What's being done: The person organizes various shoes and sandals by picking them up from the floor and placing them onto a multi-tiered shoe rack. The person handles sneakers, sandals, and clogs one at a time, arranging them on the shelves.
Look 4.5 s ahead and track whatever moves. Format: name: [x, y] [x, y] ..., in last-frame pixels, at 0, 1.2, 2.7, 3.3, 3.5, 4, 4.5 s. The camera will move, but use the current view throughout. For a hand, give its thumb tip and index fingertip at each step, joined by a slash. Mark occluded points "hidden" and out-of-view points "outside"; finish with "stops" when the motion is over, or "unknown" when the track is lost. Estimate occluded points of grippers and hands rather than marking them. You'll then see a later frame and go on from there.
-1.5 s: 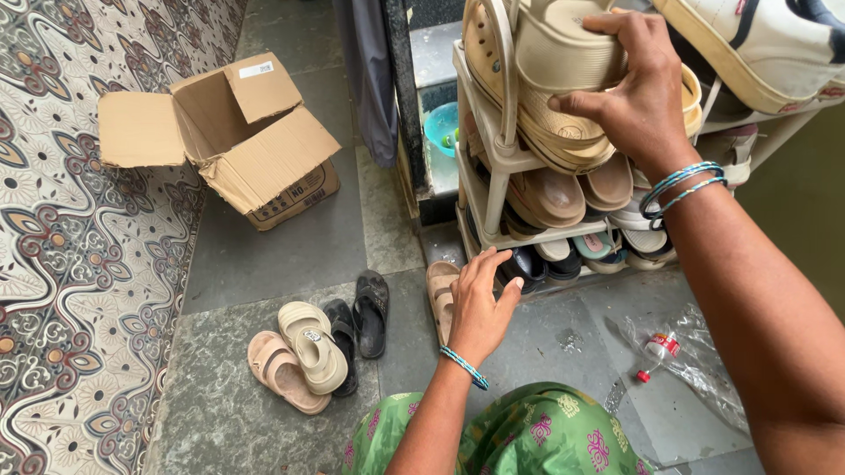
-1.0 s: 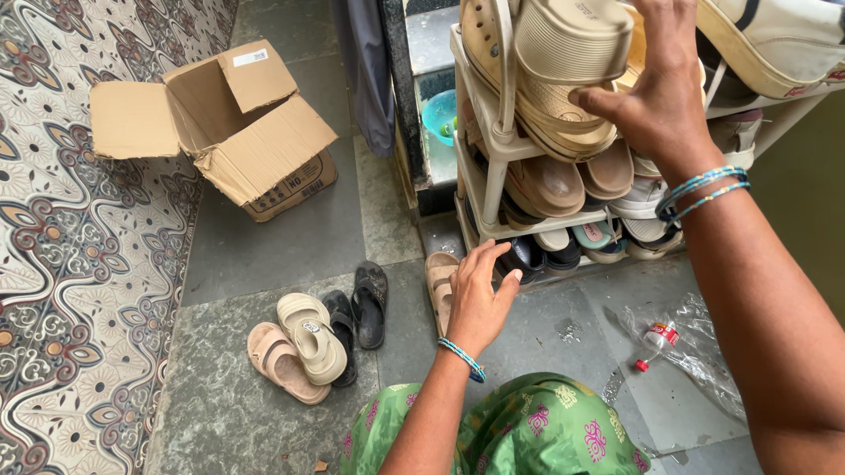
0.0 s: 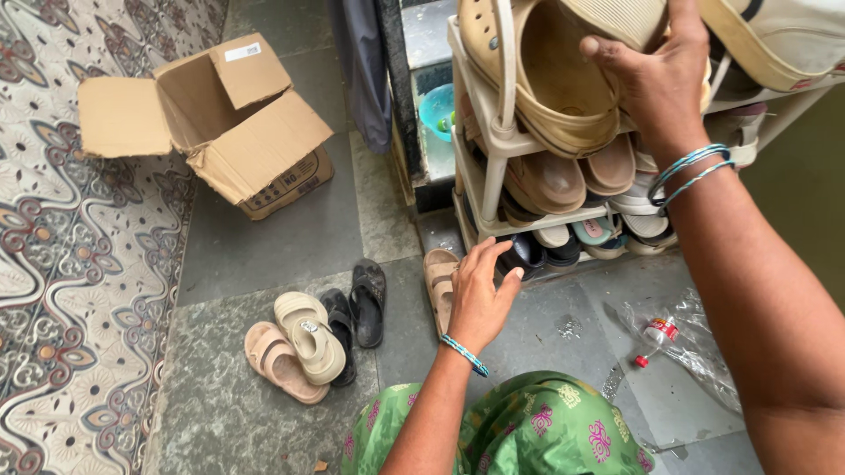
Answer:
cream platform sandal: [618, 18] [681, 29] hidden hidden hidden outside outside
cream platform sandal: [310, 336] [310, 336] [310, 336] [321, 337] [345, 329] [437, 299] [610, 247]
left hand: [518, 274]/[507, 244] [522, 277]/[511, 248] [416, 296]/[406, 284] [330, 361]/[330, 361] [336, 326]/[335, 324] [395, 286]/[399, 286] [528, 272]/[529, 243]
right hand: [588, 45]/outside [652, 73]/outside [438, 304]/[430, 288] [449, 312]/[445, 293] [452, 315]/[443, 285] [460, 359]/[413, 333] [544, 319]/[533, 283]

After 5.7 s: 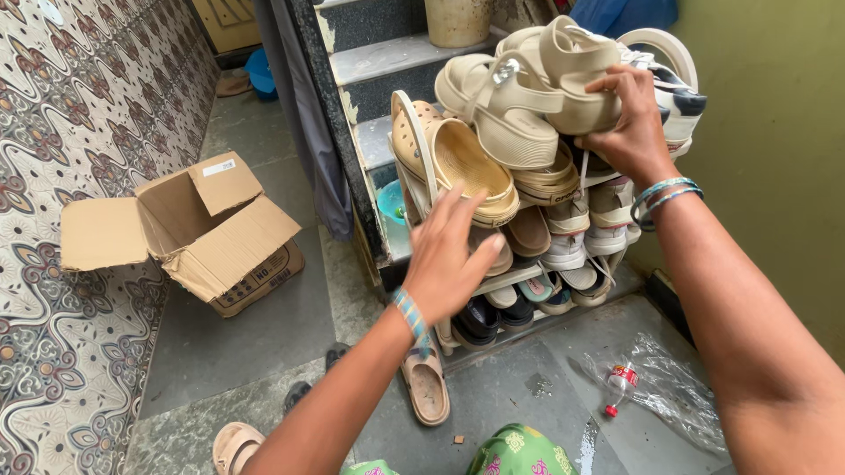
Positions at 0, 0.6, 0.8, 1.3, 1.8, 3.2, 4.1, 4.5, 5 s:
cream platform sandal: [502, 108] [499, 96] [507, 102] [487, 115] [481, 114] [479, 130] hidden hidden hidden
cream platform sandal: [565, 77] [576, 71] [573, 66] [540, 78] [532, 99] [538, 118] hidden hidden hidden
pinkish-beige two-strap slide: [425, 380] [425, 380] [425, 380] [425, 380] [425, 380] [425, 380] [425, 380] [425, 380] [393, 325]
left hand: [496, 241]/[478, 189] [532, 122]/[530, 86] [477, 88]/[487, 62] [475, 98]/[488, 79] [501, 126]/[504, 95] [527, 187]/[479, 132] [335, 382]/[334, 379] [417, 397]/[414, 389] [445, 390]/[436, 366]
right hand: [579, 142]/[596, 87] [576, 140]/[613, 88] [577, 130]/[617, 84] [542, 144]/[578, 104] [539, 164]/[562, 128] [538, 173]/[580, 125] [409, 364]/[402, 350] [438, 362]/[429, 350] [446, 364]/[440, 352]

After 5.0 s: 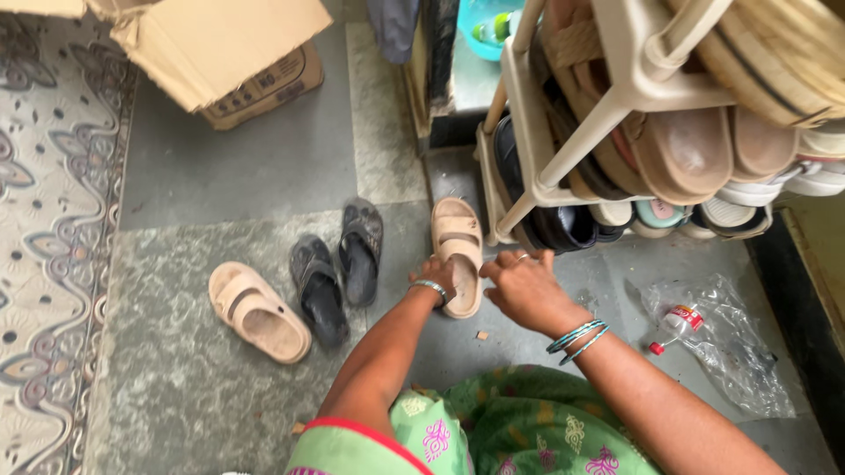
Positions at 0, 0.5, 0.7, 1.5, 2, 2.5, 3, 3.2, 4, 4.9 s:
pinkish-beige two-strap slide: [457, 256] [421, 257] [405, 245] [429, 209] [550, 207] outside outside outside outside hidden
left hand: [454, 288]/[448, 259] [408, 272]/[402, 245] [386, 263]/[379, 232] [377, 253]/[375, 202] [507, 348]/[447, 226] outside outside outside [603, 323]/[615, 253] [327, 331]/[312, 322]
right hand: [491, 294]/[486, 275] [485, 296]/[486, 277] [479, 288]/[489, 250] [467, 320]/[511, 251] [525, 336]/[618, 272] outside outside outside outside [426, 305]/[424, 278]

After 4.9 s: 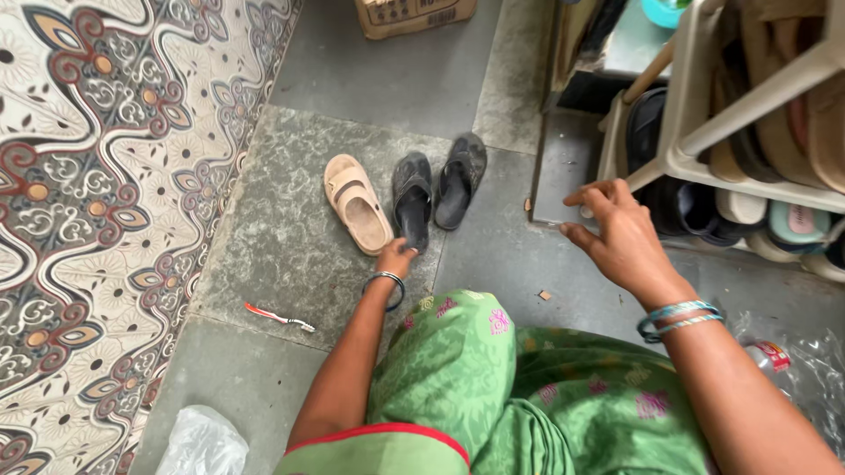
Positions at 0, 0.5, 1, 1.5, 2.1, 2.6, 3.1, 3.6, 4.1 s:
pinkish-beige two-strap slide: [358, 203] [364, 194] [366, 190] [465, 132] [836, 151] hidden hidden hidden hidden
left hand: [420, 245]/[407, 233] [396, 203]/[375, 195] [376, 196]/[375, 191] [435, 160]/[462, 128] [668, 215]/[641, 94] outside outside outside outside
right hand: [563, 230]/[570, 204] [528, 244]/[533, 216] [524, 247]/[528, 217] [532, 233]/[545, 197] [601, 229]/[642, 165] outside unknown

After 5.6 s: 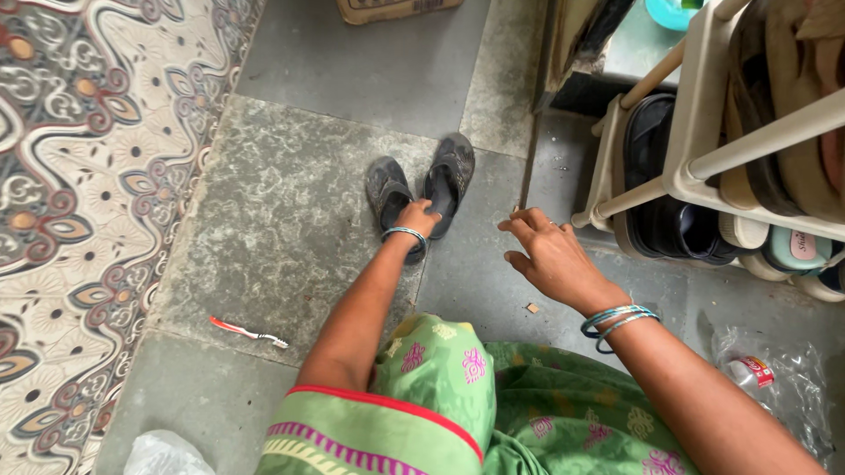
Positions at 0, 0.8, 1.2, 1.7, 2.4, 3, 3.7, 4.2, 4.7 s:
black flip-flop: [392, 202] [398, 199] [403, 209] [448, 215] [790, 321] hidden hidden hidden hidden
left hand: [439, 216]/[428, 200] [427, 196]/[424, 192] [408, 207]/[410, 204] [404, 208]/[427, 195] [584, 234]/[634, 153] outside outside outside outside
right hand: [510, 259]/[504, 227] [523, 269]/[518, 241] [529, 269]/[525, 243] [530, 268]/[529, 231] [606, 256]/[652, 195] [801, 337]/[785, 260] unknown

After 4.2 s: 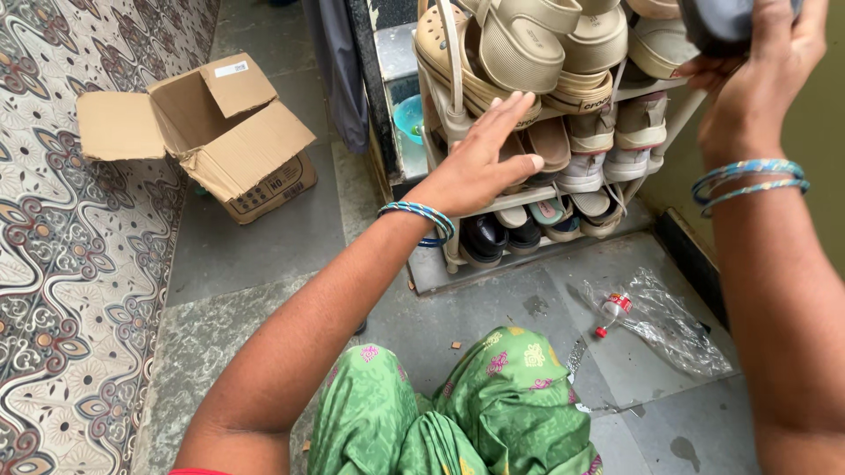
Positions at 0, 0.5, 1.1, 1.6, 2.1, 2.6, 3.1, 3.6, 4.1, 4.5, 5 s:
black flip-flop: [360, 326] [360, 326] [360, 326] [360, 326] [360, 326] [360, 326] [318, 260] [353, 285] [358, 300] [342, 288] [270, 210]
left hand: [538, 167]/[531, 97] [562, 108]/[540, 24] [549, 115]/[538, 33] [501, 171]/[484, 109] [402, 263]/[402, 248] [368, 321]/[359, 307] [391, 320]/[377, 303] [395, 342]/[392, 335] [393, 343]/[395, 333] [386, 340]/[377, 331] [347, 276]/[338, 272]

